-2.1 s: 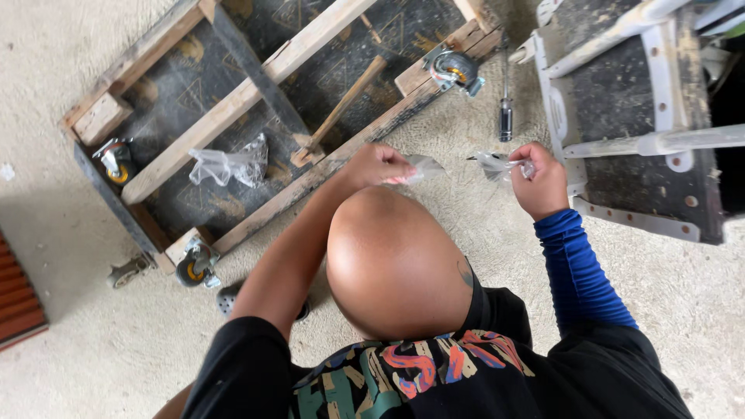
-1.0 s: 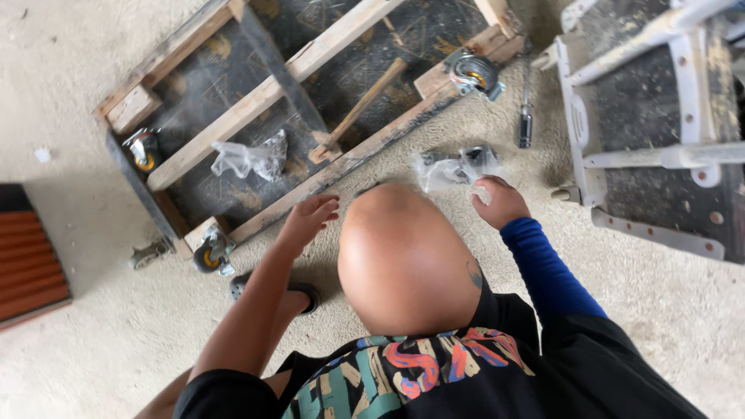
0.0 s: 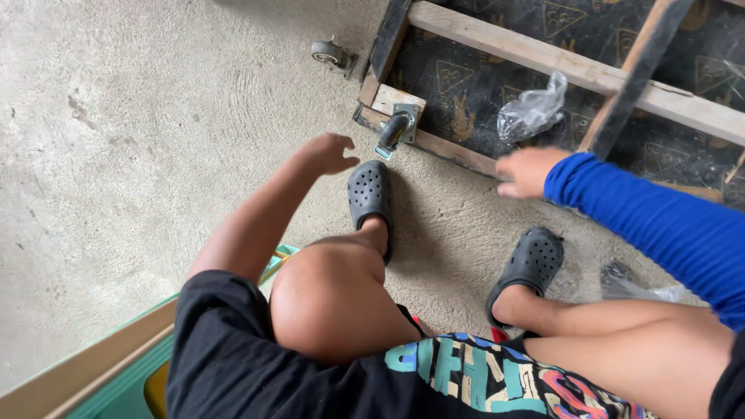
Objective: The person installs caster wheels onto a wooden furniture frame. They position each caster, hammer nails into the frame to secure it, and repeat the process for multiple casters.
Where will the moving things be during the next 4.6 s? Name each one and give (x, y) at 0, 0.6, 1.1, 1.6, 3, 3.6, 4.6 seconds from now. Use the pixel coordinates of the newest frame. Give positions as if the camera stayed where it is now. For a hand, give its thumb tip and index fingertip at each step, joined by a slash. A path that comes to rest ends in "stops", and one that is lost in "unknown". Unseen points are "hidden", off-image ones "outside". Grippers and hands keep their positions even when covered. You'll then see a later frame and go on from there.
large clear plastic bag of nails: (531, 111) (531, 111) (531, 97) (520, 95) (511, 114) (516, 113) (527, 111)
left hand: (358, 162)/(352, 145) (355, 179)/(350, 168) (349, 188)/(344, 179) (364, 180)/(362, 173) (393, 177)/(393, 172) (390, 173)/(390, 169) (377, 167)/(374, 165)
right hand: (502, 187)/(504, 168) (552, 147)/(562, 148) (527, 147)/(534, 149) (519, 87)/(525, 93) (503, 136)/(511, 131) (529, 121)/(535, 117) (418, 166)/(420, 151)

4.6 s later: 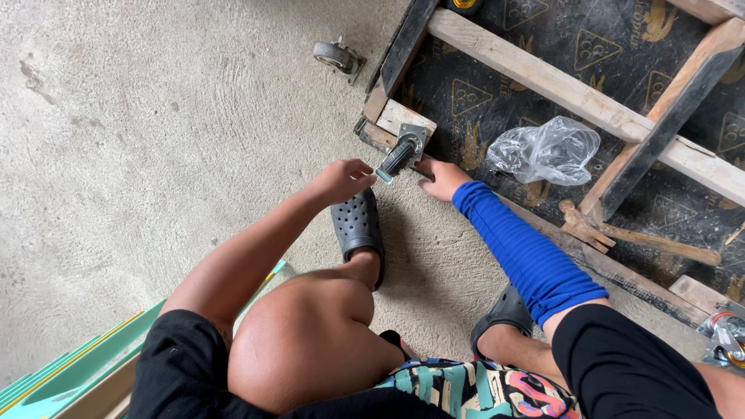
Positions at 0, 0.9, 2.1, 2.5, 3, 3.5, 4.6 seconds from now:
swivel caster wheel with yellow hub: (402, 152) (402, 152) (409, 178) (415, 167) (420, 169) (415, 174) (410, 179)
left hand: (373, 180)/(369, 174) (360, 178)/(355, 170) (406, 210)/(394, 185) (406, 198)/(397, 173) (419, 204)/(406, 154) (393, 202)/(393, 161) (383, 186)/(412, 144)
right hand: (416, 180)/(420, 162) (444, 206)/(455, 185) (425, 206)/(428, 193) (423, 208)/(423, 191) (435, 190)/(443, 163) (434, 180)/(442, 154) (420, 201)/(425, 151)

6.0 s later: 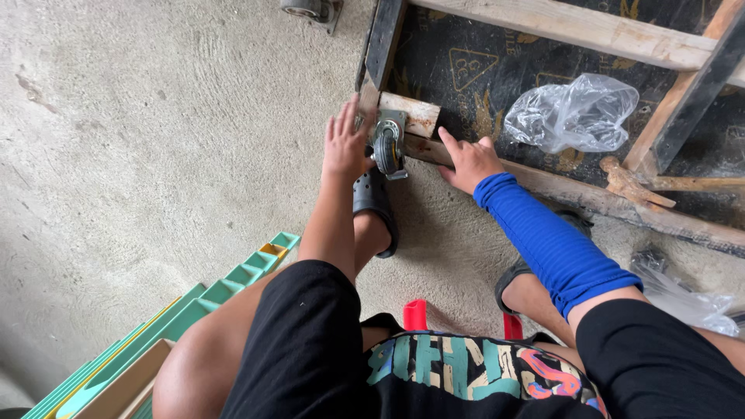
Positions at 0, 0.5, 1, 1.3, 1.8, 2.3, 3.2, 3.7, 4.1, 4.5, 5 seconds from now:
swivel caster wheel with yellow hub: (389, 144) (385, 136) (444, 109) (495, 67) (494, 78) stops
wooden-handled claw hammer: (681, 183) (681, 183) (681, 183) (675, 185) (581, 176) (441, 150) (502, 156) (458, 115) (464, 145) (454, 126) (444, 144)
left hand: (370, 162)/(371, 110) (400, 150)/(366, 130) (447, 119)/(419, 100) (496, 76)/(475, 35) (352, 110)/(343, 81) (341, 116)/(339, 110) (334, 123)/(336, 118) stops
right hand: (439, 169)/(443, 128) (463, 121)/(472, 101) (699, 126)/(709, 100) (664, 188)/(675, 170) (604, 172)/(604, 154) (459, 142)/(469, 138) (515, 112)/(517, 122) (492, 100)/(493, 110) (501, 114)/(524, 80) (488, 92)/(493, 104) (467, 138)/(477, 138)

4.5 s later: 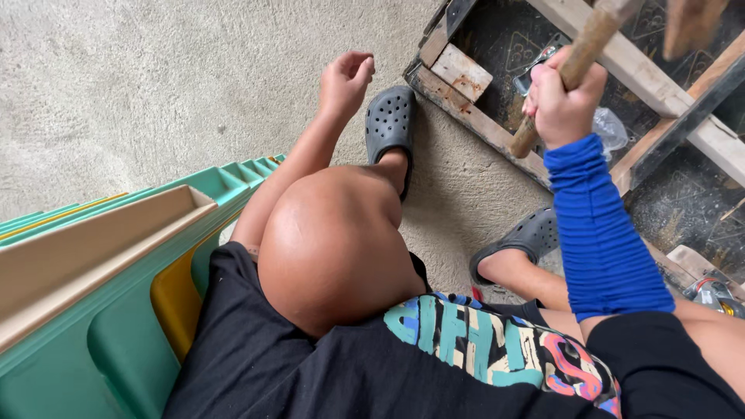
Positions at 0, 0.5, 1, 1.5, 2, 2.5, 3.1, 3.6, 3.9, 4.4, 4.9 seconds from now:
wooden-handled claw hammer: (591, 44) (490, 106) (490, 132) (490, 122) (487, 112) (495, 124) (670, 143) (674, 197) (644, 207) (633, 213) (633, 213)
left hand: (373, 58)/(374, 55) (374, 62)/(374, 59) (373, 57)/(374, 55) (375, 58)/(376, 57) (373, 62)/(373, 60) (374, 56)/(374, 54) (402, 71)/(398, 49) (399, 91)/(410, 72) (403, 133)/(423, 90) (420, 157)/(433, 109) (419, 143)/(410, 91)
right hand: (540, 74)/(541, 85) (480, 125)/(487, 129) (498, 130)/(501, 138) (478, 140)/(482, 152) (479, 129)/(484, 136) (483, 140)/(488, 152) (659, 167)/(669, 159) (639, 202)/(651, 214) (608, 210)/(629, 219) (605, 218)/(625, 223) (607, 219)/(627, 224)

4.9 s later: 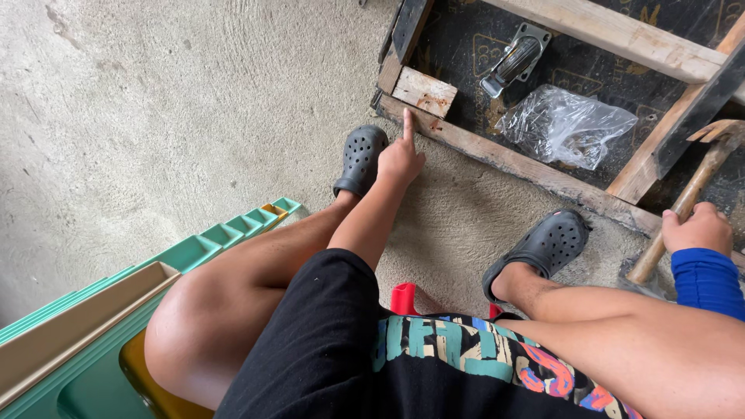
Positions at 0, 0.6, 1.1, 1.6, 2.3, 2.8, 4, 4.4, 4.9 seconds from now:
swivel caster wheel with yellow hub: (514, 62) (514, 62) (514, 62) (514, 62) (497, 60) (421, 107) (421, 114) stops
left hand: (423, 157)/(404, 109) (444, 135)/(412, 88) (441, 138)/(418, 98) (468, 137)/(440, 98) (486, 79)/(477, 48) (416, 130)/(398, 97) (414, 145)/(411, 111) (415, 146)/(411, 115) (416, 151)/(412, 116)
right hand: (666, 207)/(697, 209) (666, 210)/(692, 218) (660, 209)/(686, 217) (654, 207)/(682, 212) (656, 202)/(684, 200) (575, 162)/(577, 148) (440, 146)/(451, 90) (423, 149)/(455, 93) (423, 150)/(450, 96)

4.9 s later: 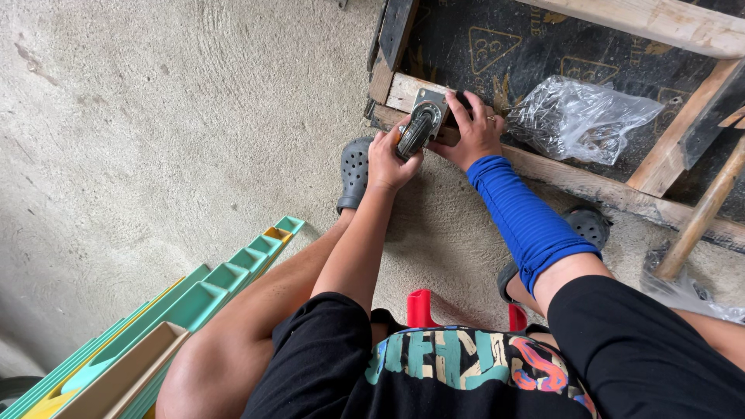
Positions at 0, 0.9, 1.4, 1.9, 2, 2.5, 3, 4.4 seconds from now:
left hand: (418, 152)/(410, 116) (418, 154)/(410, 118) (418, 154)/(410, 118) (418, 155)/(411, 119) (418, 155)/(410, 119) (418, 155)/(410, 119) (418, 154)/(409, 117) (425, 79)/(420, 71)
right hand: (425, 148)/(449, 89) (429, 149)/(451, 94) (429, 152)/(451, 93) (427, 150)/(448, 93) (427, 149)/(448, 93) (426, 150)/(447, 92) (437, 138)/(453, 90) outside

